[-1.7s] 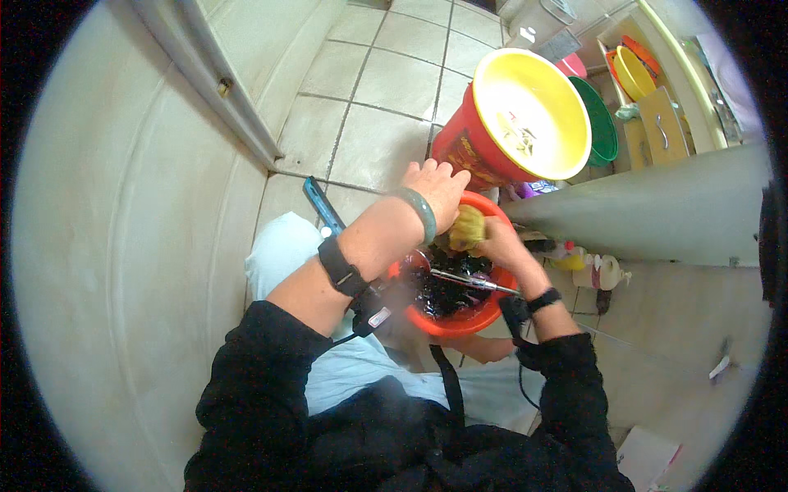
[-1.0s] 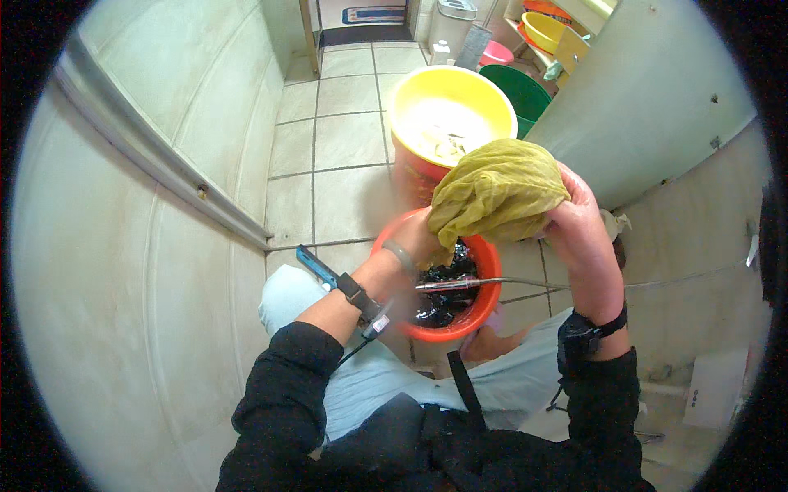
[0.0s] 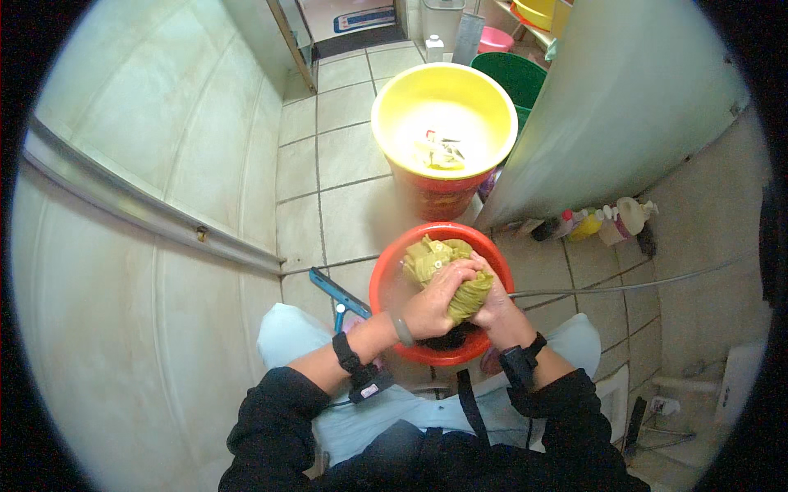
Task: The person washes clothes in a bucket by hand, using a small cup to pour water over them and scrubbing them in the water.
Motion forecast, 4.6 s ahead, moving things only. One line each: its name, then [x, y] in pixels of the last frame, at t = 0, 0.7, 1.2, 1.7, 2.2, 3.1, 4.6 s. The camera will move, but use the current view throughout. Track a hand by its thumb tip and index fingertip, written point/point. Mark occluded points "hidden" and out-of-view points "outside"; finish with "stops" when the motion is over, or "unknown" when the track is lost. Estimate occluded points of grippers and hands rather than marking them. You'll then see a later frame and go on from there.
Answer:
olive-yellow garment: [446, 273] [429, 300] [416, 288] [432, 284] [421, 295] [423, 292] [439, 284]
left hand: [467, 309]/[476, 278] [418, 256]/[428, 255] [411, 263]/[432, 269] [414, 245]/[431, 244] [422, 264]/[423, 252] [396, 244]/[419, 253] [431, 265]/[430, 262]
right hand: [474, 252]/[444, 256] [429, 305]/[422, 274] [434, 320]/[435, 291] [475, 261]/[461, 259] [430, 319]/[428, 283] [448, 294]/[427, 289] [448, 260]/[443, 255]

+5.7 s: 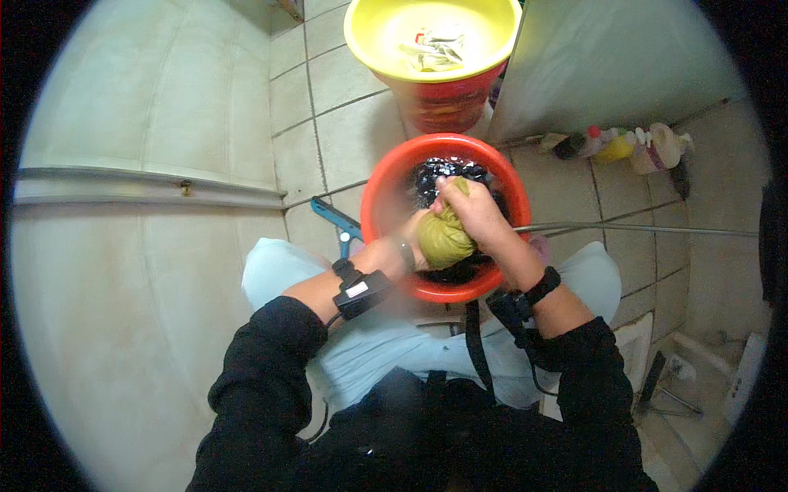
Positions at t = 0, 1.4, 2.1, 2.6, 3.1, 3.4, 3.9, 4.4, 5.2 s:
olive-yellow garment: [445, 234] [406, 25] stops
handheld shower head: hidden [425, 241] [448, 198] [464, 196] [476, 203] [501, 208] [456, 220] stops
white printed shirt: hidden hidden [418, 235] [421, 236] [442, 237] [452, 217] [417, 199] [411, 213] [414, 215]
left hand: [450, 200]/[473, 211] [381, 170]/[389, 176] [421, 224]/[419, 227] [420, 227]/[418, 235] [411, 202]/[418, 208] [415, 187]/[424, 201] [418, 227]/[417, 229] [404, 183]/[425, 201] [420, 208]/[429, 219]
right hand: [440, 184]/[440, 205] [465, 235]/[455, 222] [486, 207]/[483, 201] [479, 201]/[477, 200] [476, 201]/[476, 193] [474, 197]/[472, 177] [445, 234]/[438, 209] [414, 204]/[407, 207] [431, 251]/[420, 220]

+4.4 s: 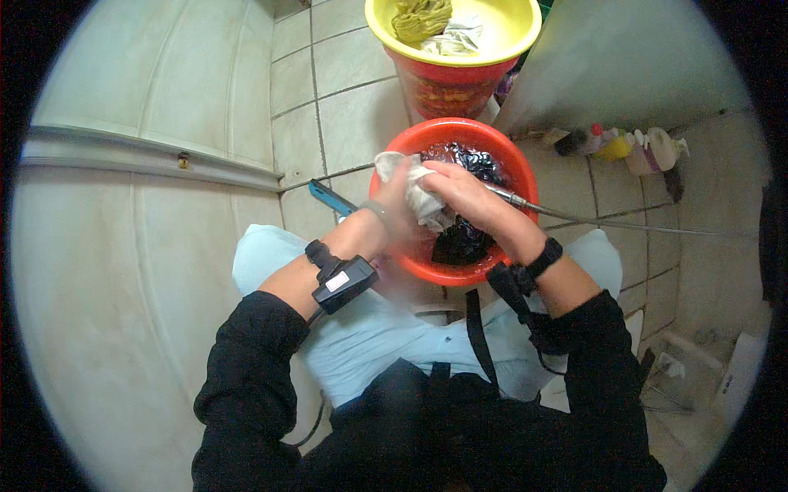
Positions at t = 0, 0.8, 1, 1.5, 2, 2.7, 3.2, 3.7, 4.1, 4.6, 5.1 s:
white printed shirt: [417, 192] [418, 197] [422, 200] [430, 205] [442, 203] [464, 191] [453, 199] [462, 193] [452, 160] [448, 186] [398, 154]
left hand: [411, 161]/[430, 183] [424, 190]/[432, 203] [421, 190]/[434, 206] [422, 165]/[433, 171] [419, 184]/[423, 181] [412, 168]/[421, 159] [405, 196]/[417, 185] [413, 258]/[406, 245] [389, 135]/[398, 119] [446, 192]/[458, 159] [369, 141]/[371, 108]
right hand: [423, 181]/[414, 185] [434, 235]/[424, 203] [426, 225]/[420, 194] [411, 206]/[412, 191] [476, 205]/[470, 187] [520, 169]/[513, 147] [502, 199]/[496, 187] [536, 159]/[529, 136] [556, 144]/[550, 121] [485, 158]/[474, 140] [451, 187]/[450, 186]

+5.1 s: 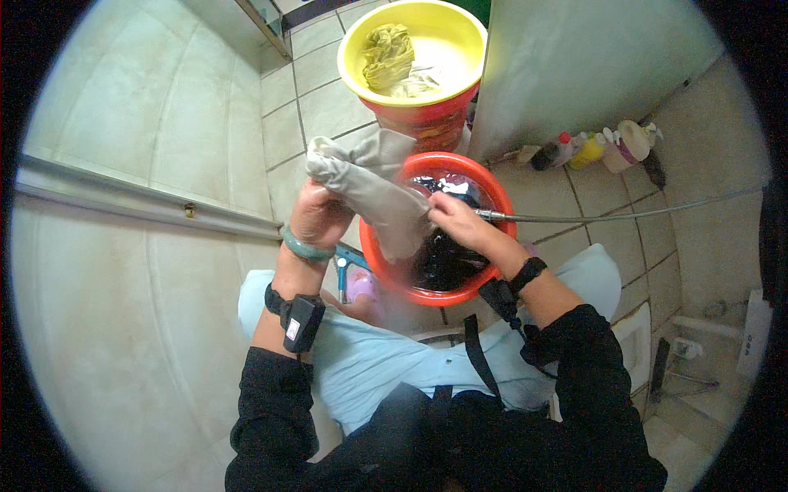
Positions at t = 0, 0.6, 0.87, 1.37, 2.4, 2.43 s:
white printed shirt: [376, 191] [425, 228] [415, 243] [389, 235] [371, 168] [374, 166]
left hand: [346, 181]/[346, 152] [427, 238]/[421, 173] [413, 210]/[409, 192] [356, 200]/[363, 185] [302, 108]/[301, 77] [305, 100]/[305, 66]
right hand: [428, 215]/[429, 215] [438, 194]/[436, 188] [424, 214]/[410, 196] [430, 231]/[426, 220] [475, 9]/[441, 7] [482, 0]/outside

